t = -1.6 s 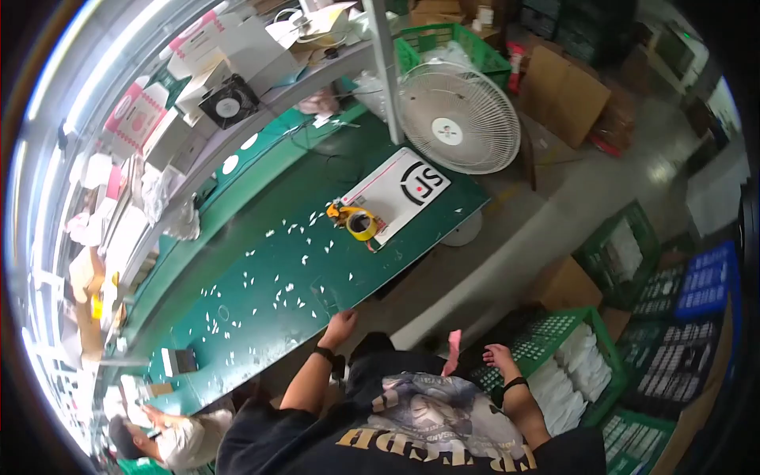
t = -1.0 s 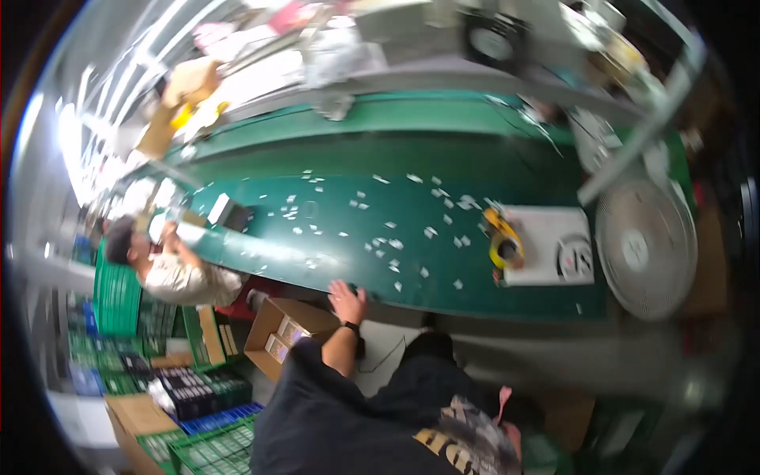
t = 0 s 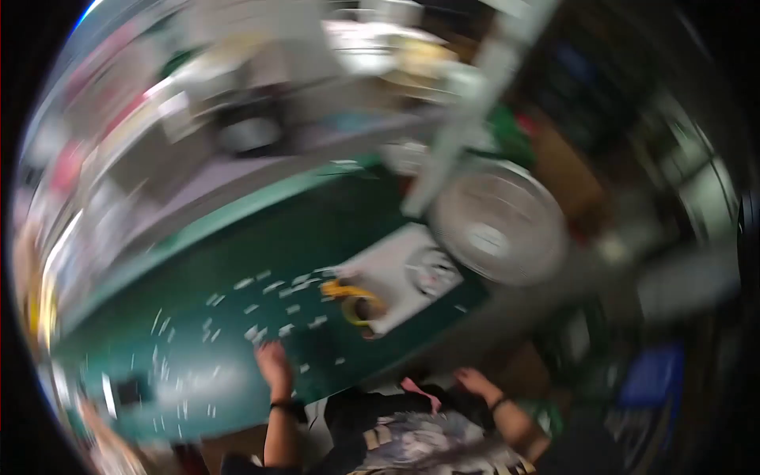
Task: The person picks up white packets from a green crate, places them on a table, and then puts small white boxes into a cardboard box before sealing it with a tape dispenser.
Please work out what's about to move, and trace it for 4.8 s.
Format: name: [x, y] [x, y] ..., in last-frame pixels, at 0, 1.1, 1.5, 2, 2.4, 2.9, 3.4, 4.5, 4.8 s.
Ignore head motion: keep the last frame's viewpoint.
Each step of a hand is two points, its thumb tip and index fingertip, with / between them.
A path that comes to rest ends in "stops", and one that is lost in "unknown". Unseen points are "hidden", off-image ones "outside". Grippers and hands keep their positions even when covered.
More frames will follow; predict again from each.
white wrapped packet: hidden [580, 367] [580, 367] [580, 367] [546, 366] [573, 355] [574, 346] [569, 346] [547, 337]
white wrapped packet: hidden [578, 351] [578, 351] [578, 351] [578, 351] [554, 346] [578, 346] [559, 327] [542, 318]
left hand: [281, 347]/[282, 344] [560, 326]/[556, 326] [575, 290]/[569, 288] [592, 317]/[589, 316] [574, 327]/[573, 327] [546, 342]/[547, 341] [568, 344]/[567, 343] [549, 325]/[549, 325] [550, 318]/[550, 317]
right hand: [456, 374]/[454, 377] [550, 384]/[547, 383] [538, 370]/[535, 366] [577, 354]/[576, 352] [546, 361]/[543, 360] [570, 360]/[569, 362] [564, 347]/[561, 345] [562, 329]/[557, 328] [538, 316]/[534, 314]

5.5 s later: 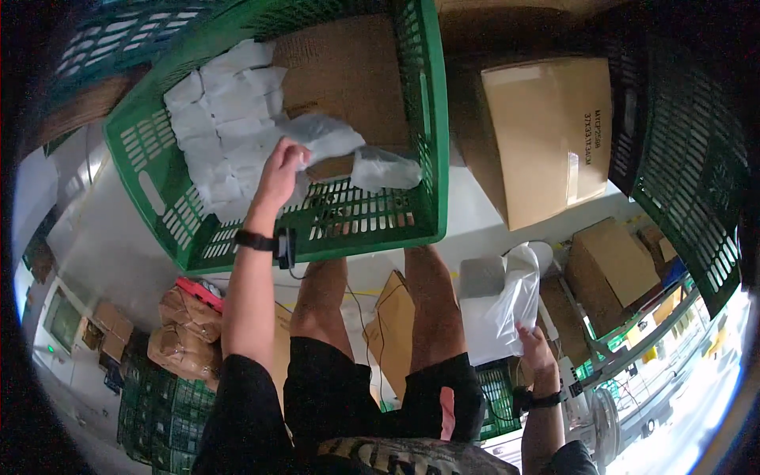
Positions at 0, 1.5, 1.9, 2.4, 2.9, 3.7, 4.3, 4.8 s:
white wrapped packet: [519, 297] [579, 435] [638, 403] [692, 379] [690, 365] [680, 339] [678, 324] [674, 313]
white wrapped packet: [483, 309] [569, 447] [641, 409] [697, 373] [699, 359] [696, 340] [696, 323] [693, 319]
white wrapped packet: [318, 138] outside [656, 469] [715, 375] [724, 347] [706, 339] [700, 330] [701, 307]
white wrapped packet: [386, 170] [576, 404] [680, 421] [722, 336] [716, 332] [692, 338] [682, 332] [683, 309]
left hand: [301, 153]/[301, 154] [468, 432]/[463, 398] [680, 431]/[673, 424] [720, 329]/[717, 329] [719, 318]/[718, 317] [693, 329]/[691, 326] [685, 321]/[684, 316] [689, 291]/[688, 287]
right hand: [517, 328]/[512, 326] [558, 417]/[547, 410] [627, 388]/[627, 374] [685, 366]/[686, 352] [683, 353]/[684, 344] [677, 324]/[674, 318] [681, 300]/[679, 295] [673, 302]/[669, 298]

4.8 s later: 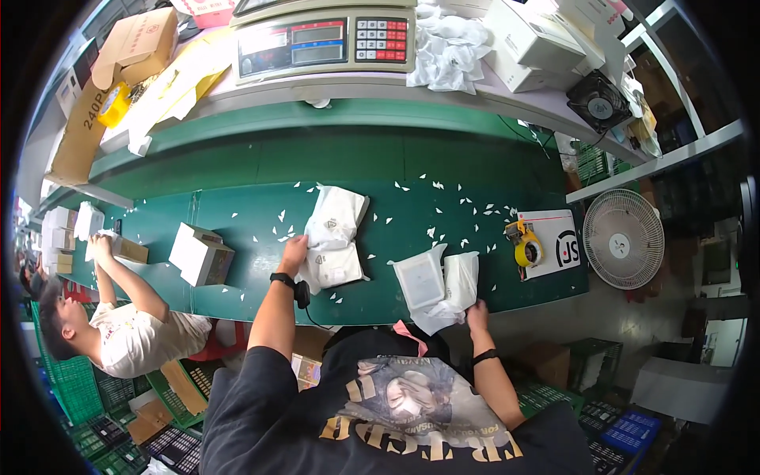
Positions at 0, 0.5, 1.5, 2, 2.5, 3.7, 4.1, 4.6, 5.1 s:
white wrapped packet: [461, 281] [475, 253] [367, 211] [363, 218] [363, 218] [363, 218] [363, 218] [363, 218] hidden
white wrapped packet: [420, 283] [418, 278] [418, 278] [413, 283] [414, 285] [414, 216] [402, 233] [402, 233] hidden
white wrapped packet: [332, 265] [337, 271] [343, 277] [343, 277] [364, 294] [389, 212] [376, 222] [376, 222] hidden
left hand: [307, 236]/[312, 241] [330, 278]/[317, 273] [344, 228]/[324, 218] [315, 291]/[299, 284] [369, 296]/[337, 281] [399, 234]/[391, 210] [407, 308]/[409, 291] [484, 315]/[479, 312] [581, 326]/[575, 322]
right hand: [471, 300]/[471, 298] [472, 258]/[490, 252] [356, 227]/[382, 208] [429, 276]/[453, 265] [406, 292]/[433, 276] [406, 232]/[424, 213] [448, 310]/[445, 302] [525, 356]/[521, 355] [552, 362]/[548, 361]

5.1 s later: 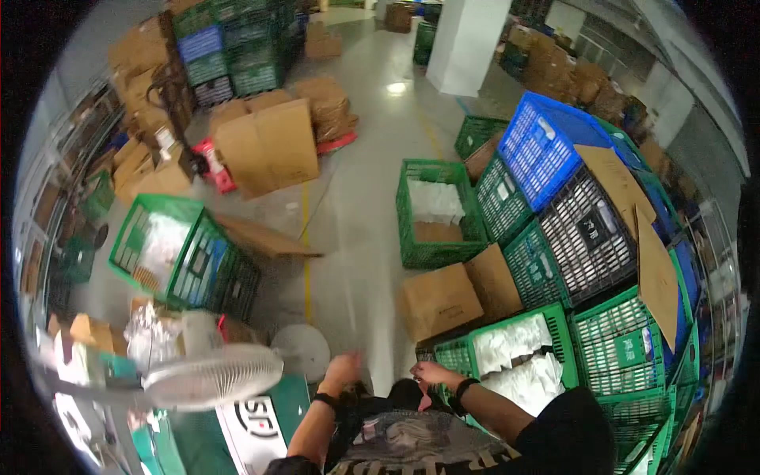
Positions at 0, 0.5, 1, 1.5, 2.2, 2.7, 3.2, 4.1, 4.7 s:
bunch of white packets: [427, 215] [427, 215] [427, 215] [427, 215] [405, 212] [412, 214] [423, 231] [410, 216] [368, 249]
bunch of white packets: [441, 210] [441, 210] [441, 210] [441, 210] [441, 210] [441, 210] [429, 205] [435, 170] [451, 212]
left hand: [356, 360]/[353, 361] [371, 257]/[367, 258] [368, 171]/[360, 176] [414, 187]/[412, 188] [405, 208]/[407, 204] [410, 204]/[413, 208] [415, 211]/[432, 212] [423, 168]/[436, 168] [454, 210]/[468, 224]
right hand: [411, 376]/[410, 375] [438, 324]/[433, 328] [435, 212]/[428, 216] [419, 224]/[413, 224] [414, 220]/[408, 217] [420, 226]/[412, 226] [435, 227]/[435, 242] [408, 237]/[405, 241] [333, 255]/[346, 266]

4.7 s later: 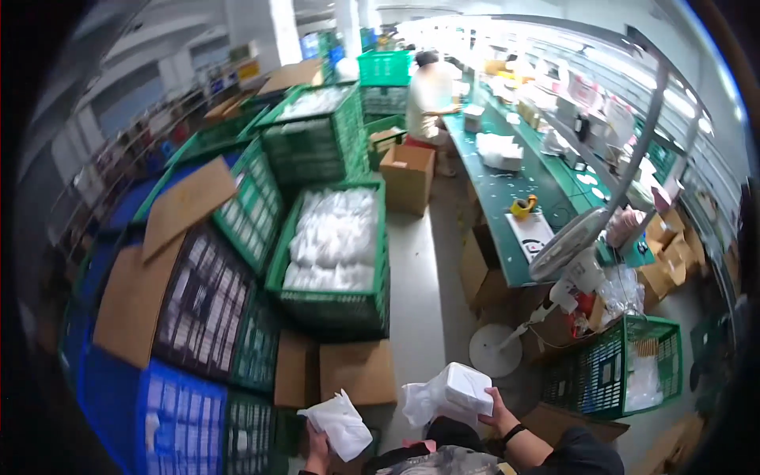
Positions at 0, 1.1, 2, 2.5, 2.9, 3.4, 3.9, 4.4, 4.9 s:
bunch of white packets: [451, 394] [499, 166] [514, 173] [513, 171] [513, 171] [513, 171] hidden hidden hidden
bunch of white packets: [340, 425] [406, 183] [455, 117] [491, 120] [494, 120] [496, 119] hidden hidden hidden
left hand: [330, 431]/[315, 414] [392, 198]/[383, 188] [448, 134]/[445, 125] [493, 144]/[496, 134] [497, 146]/[499, 135] [471, 191]/[472, 195] [481, 289]/[480, 294] [456, 396]/[454, 399] outside
right hand: [486, 391]/[470, 389] [513, 187]/[507, 181] [514, 195]/[509, 195] [467, 212]/[464, 213] [439, 227]/[437, 228] [429, 253]/[430, 254] [422, 312]/[423, 313] [357, 362]/[362, 362] [319, 452]/[325, 452]

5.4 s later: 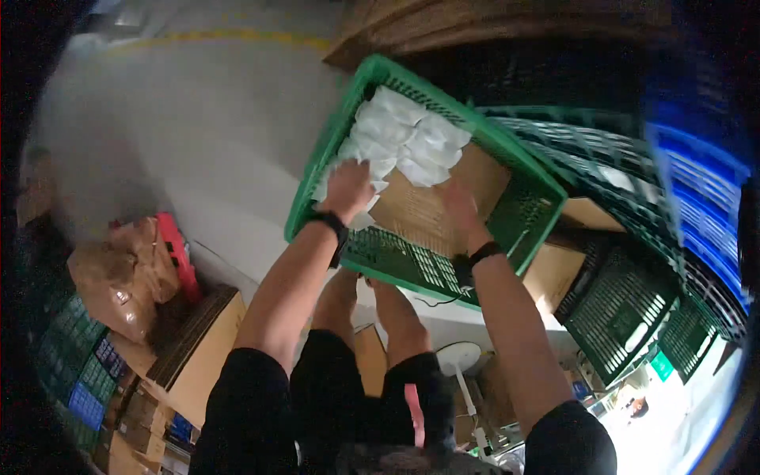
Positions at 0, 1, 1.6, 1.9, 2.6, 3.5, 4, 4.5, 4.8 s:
bunch of white packets: [426, 163] [436, 185] [444, 202] [442, 202] [445, 197] [495, 349] [500, 439] [532, 462] [564, 448]
bunch of white packets: [366, 154] [366, 154] [366, 154] [366, 154] [368, 155] [383, 253] [531, 437] [602, 461] [605, 449]
white wrapped packet: [442, 134] [447, 148] [446, 153] [446, 153] [446, 153] [446, 153] hidden hidden hidden
left hand: [371, 184]/[368, 163] [373, 141]/[396, 115] [370, 147]/[407, 128] [371, 145]/[401, 123] [377, 147]/[411, 124] [376, 267]/[364, 195] [598, 430]/[603, 355] [619, 458]/[611, 439] [629, 434]/[620, 423]
right hand: [438, 188]/[448, 167] [428, 212]/[448, 176] [430, 228]/[462, 204] [430, 227]/[461, 203] [435, 218]/[468, 195] [502, 368]/[504, 351] [492, 454]/[497, 435] outside/[530, 460] [553, 463]/[564, 447]

